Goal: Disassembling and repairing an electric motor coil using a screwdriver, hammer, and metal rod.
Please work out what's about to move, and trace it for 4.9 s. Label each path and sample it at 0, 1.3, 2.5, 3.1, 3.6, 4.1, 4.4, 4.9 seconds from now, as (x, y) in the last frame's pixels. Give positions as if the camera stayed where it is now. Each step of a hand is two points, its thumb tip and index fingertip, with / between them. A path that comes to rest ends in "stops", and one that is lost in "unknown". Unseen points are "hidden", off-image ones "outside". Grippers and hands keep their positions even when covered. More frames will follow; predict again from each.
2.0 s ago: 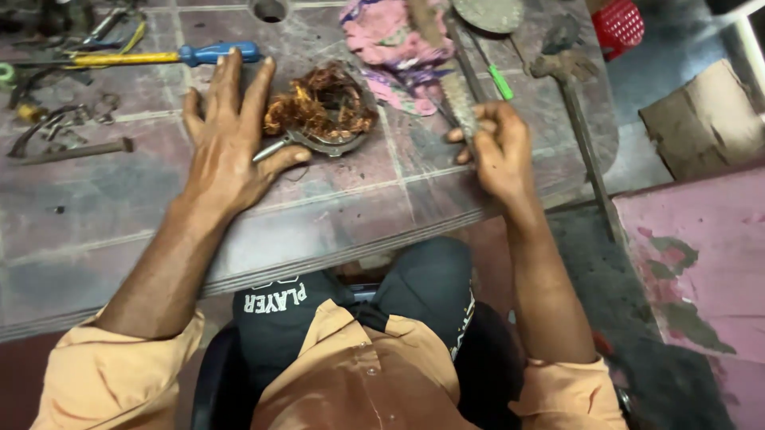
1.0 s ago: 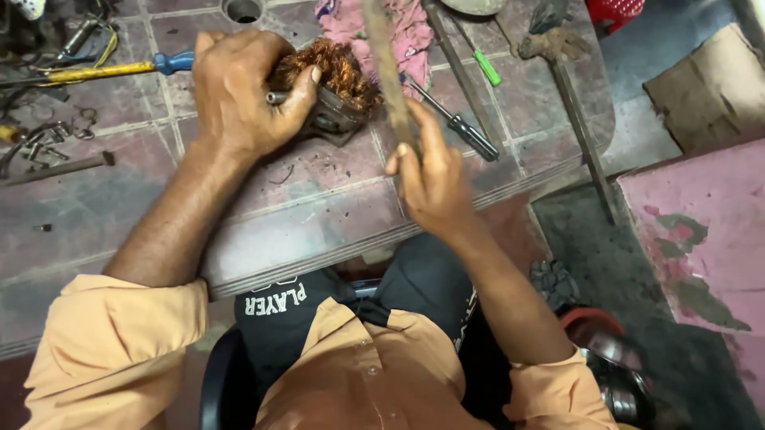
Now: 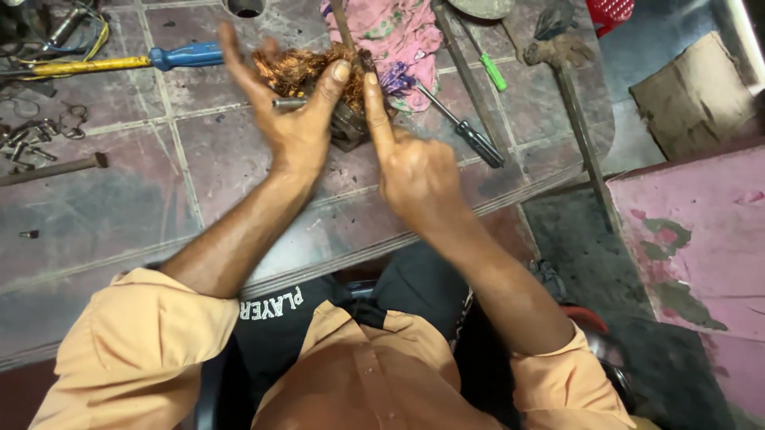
electric motor with copper windings: (320, 96) (304, 59) (294, 48) (307, 58) (312, 61) (318, 60) (315, 62) (303, 53)
long rusty saw blade: (354, 54) (340, 56) (310, 5) (434, 17) (341, 1) (326, 8) (332, 15) (362, 141)
left hand: (345, 71)/(235, 29) (273, 3)/(257, 5) outside (293, 11)/(276, 3) (298, 16)/(281, 11) (336, 36)/(304, 16) (292, 10)/(279, 6) outside
right hand: (392, 149)/(377, 77) (349, 108)/(358, 102) (348, 106)/(354, 94) (428, 128)/(414, 128) (369, 107)/(378, 115) (351, 111)/(364, 112) (354, 114)/(362, 114) (387, 234)/(396, 232)

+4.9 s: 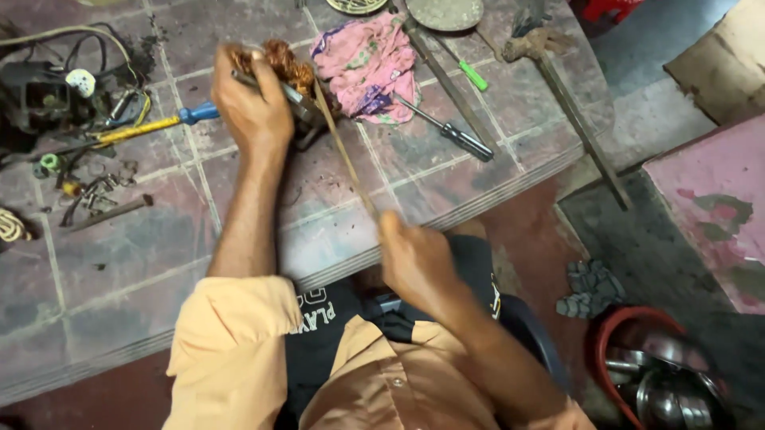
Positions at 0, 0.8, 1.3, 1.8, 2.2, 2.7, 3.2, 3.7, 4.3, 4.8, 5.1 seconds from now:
electric motor with copper windings: (287, 93) (296, 118) (289, 110) (291, 115) (291, 106) (299, 118) (300, 133) (293, 123) (299, 126) (298, 124) (292, 127)
long rusty saw blade: (344, 155) (341, 62) (281, 55) (301, 80) (311, 111) (364, 208) (393, 91) (343, 62) stops
left hand: (257, 56)/(248, 56) (263, 95)/(262, 87) (267, 88)/(256, 81) (264, 85)/(257, 82) (253, 63)/(242, 60) (261, 68)/(254, 68) (264, 105)/(259, 98) (271, 96)/(266, 89) (276, 100)/(271, 91) (269, 102)/(267, 97) (255, 103)/(254, 94)
right hand: (383, 236)/(391, 233) (377, 170)/(370, 171) (335, 141)/(346, 147) (342, 154)/(351, 150) (348, 169)/(353, 158) (425, 277)/(423, 269) (421, 176)/(423, 157) (331, 176)/(324, 144) (332, 168)/(337, 147) (341, 155)/(346, 144) (342, 164)/(337, 132)

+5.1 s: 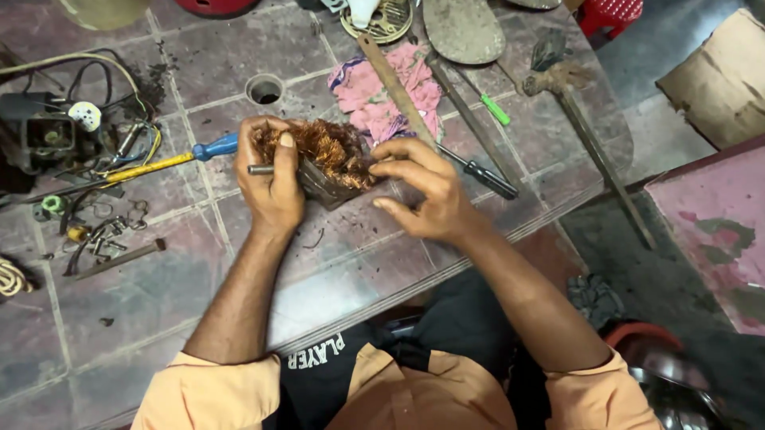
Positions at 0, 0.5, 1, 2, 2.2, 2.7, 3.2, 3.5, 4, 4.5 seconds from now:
electric motor with copper windings: (323, 161) (322, 160) (317, 165) (317, 164) (318, 164) (322, 168) (297, 150) stops
long rusty saw blade: (402, 102) (402, 102) (402, 102) (402, 102) (402, 102) (402, 102) (402, 102) (379, 153) (369, 157) (369, 157)
black-handled flat screwdriver: (470, 167) (470, 167) (470, 167) (470, 167) (470, 167) (470, 167) (474, 172) (467, 168) (406, 200) (401, 206)
left hand: (286, 137)/(283, 127) (287, 137)/(285, 129) (281, 142)/(285, 133) (279, 138)/(283, 129) (281, 139)/(283, 131) (283, 139)/(289, 133) (240, 130)/(243, 121) (246, 130)/(249, 121) stops
right hand: (378, 200)/(376, 170) (369, 181)/(371, 175) (365, 180)/(348, 152) (360, 182)/(354, 164) (361, 179)/(353, 164) (376, 145)/(364, 136) (476, 182)/(476, 167) (470, 181)/(472, 158) (414, 212)/(408, 193) (408, 219)/(398, 202)

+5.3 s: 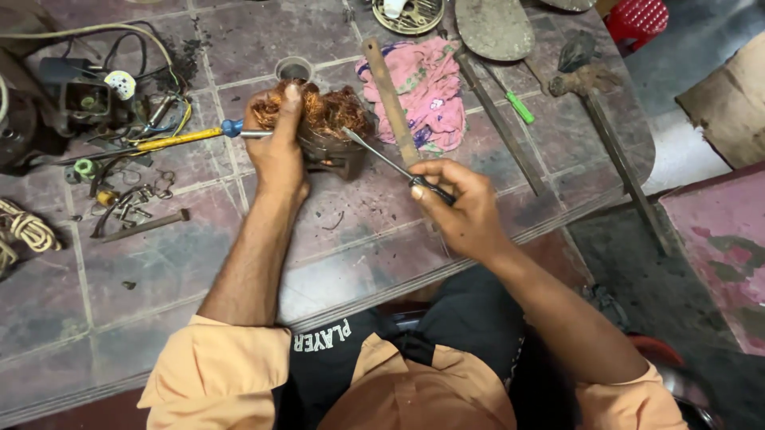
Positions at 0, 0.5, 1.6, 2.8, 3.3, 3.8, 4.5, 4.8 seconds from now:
electric motor with copper windings: (323, 129) (323, 128) (362, 152) (348, 145) (337, 135) (337, 134) (328, 134) (329, 133)
black-handled flat screwdriver: (414, 179) (426, 181) (390, 154) (435, 174) (423, 182) (432, 162) (411, 173) (403, 178)
left hand: (294, 94)/(285, 96) (284, 90)/(284, 92) (341, 111)/(343, 115) (306, 105)/(314, 112) (287, 102)/(296, 109) (289, 104)/(292, 105) (281, 103)/(287, 113) (278, 102)/(282, 107)
right hand: (416, 192)/(413, 174) (433, 193)/(429, 170) (392, 169)/(390, 144) (453, 196)/(438, 177) (422, 194)/(423, 176) (438, 178)/(428, 160) (409, 185)/(409, 166) (399, 191)/(402, 171)

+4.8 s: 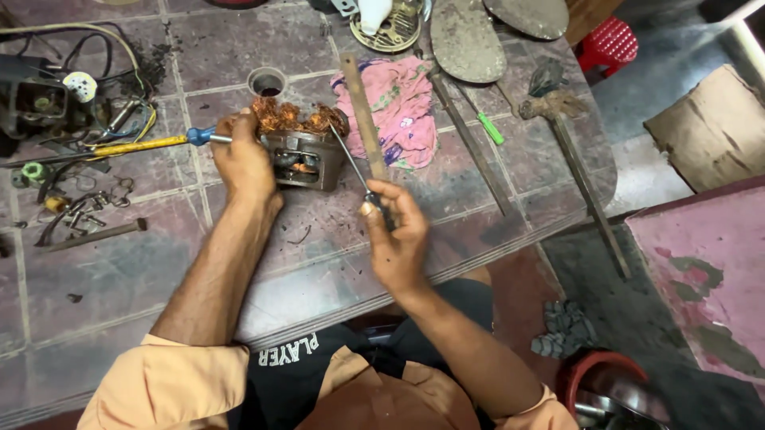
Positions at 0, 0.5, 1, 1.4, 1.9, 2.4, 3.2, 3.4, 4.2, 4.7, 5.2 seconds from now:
electric motor with copper windings: (299, 143) (291, 137) (305, 150) (302, 150) (302, 154) (319, 159) (312, 162) (308, 160) (296, 157) (290, 155) (281, 146)
black-handled flat screwdriver: (368, 192) (401, 200) (396, 198) (375, 197) (368, 190) (377, 188) (372, 197) (367, 201) (386, 235) (379, 217) (356, 196)
left hand: (247, 110)/(251, 115) (235, 106)/(240, 117) (252, 107)/(261, 117) (252, 111)/(259, 114) (261, 111)/(267, 109) (291, 123)/(289, 127) (278, 118)/(277, 129) (270, 116)/(271, 126) (248, 112)/(254, 123) (244, 112)/(251, 125) (257, 113)/(243, 102)
right hand: (365, 205)/(369, 185) (407, 210)/(403, 185) (400, 208)/(393, 190) (381, 205)/(378, 190) (372, 202)/(368, 185) (380, 203)/(369, 174) (376, 213)/(367, 192) (372, 211)/(370, 188) (397, 252)/(394, 224) (387, 234)/(384, 209) (364, 210)/(362, 188)

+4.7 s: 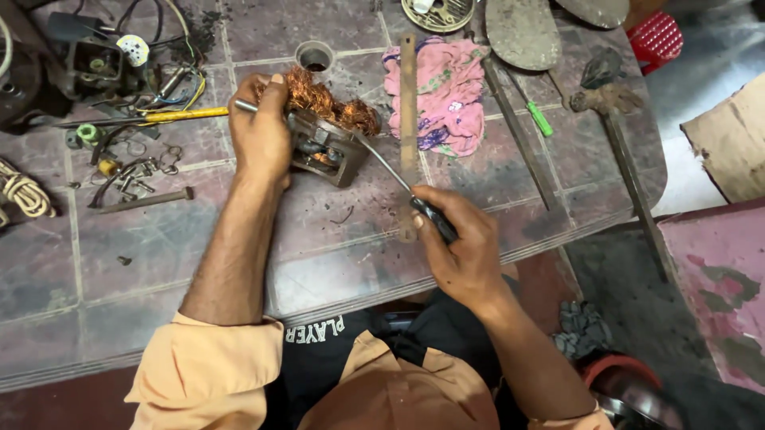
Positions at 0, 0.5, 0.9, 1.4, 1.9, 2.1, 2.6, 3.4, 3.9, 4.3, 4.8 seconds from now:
electric motor with copper windings: (323, 128) (315, 118) (310, 113) (310, 112) (322, 117) (325, 117) (332, 128) (335, 126) (363, 147) (384, 159) (400, 166)
black-handled flat screwdriver: (415, 198) (392, 175) (390, 162) (382, 160) (395, 158) (445, 171) (411, 177) (385, 123) (463, 236) (457, 239) (456, 210)
left hand: (280, 79)/(286, 94) (294, 81)/(279, 69) (267, 80)/(268, 74) (259, 83)/(262, 79) (265, 93)/(268, 94) (269, 95)/(271, 91) (282, 102)/(282, 91) (288, 120)/(301, 110) (324, 125)/(326, 111) (345, 144)/(346, 124) (375, 137)/(374, 131)
right hand: (420, 216)/(421, 190) (398, 190)/(399, 167) (392, 177)/(389, 154) (383, 173)/(382, 152) (400, 173)/(405, 151) (445, 188)/(451, 160) (415, 191)/(415, 167) (384, 142)/(394, 116) (467, 250)/(472, 230) (458, 250)/(464, 234) (457, 235)/(450, 204)

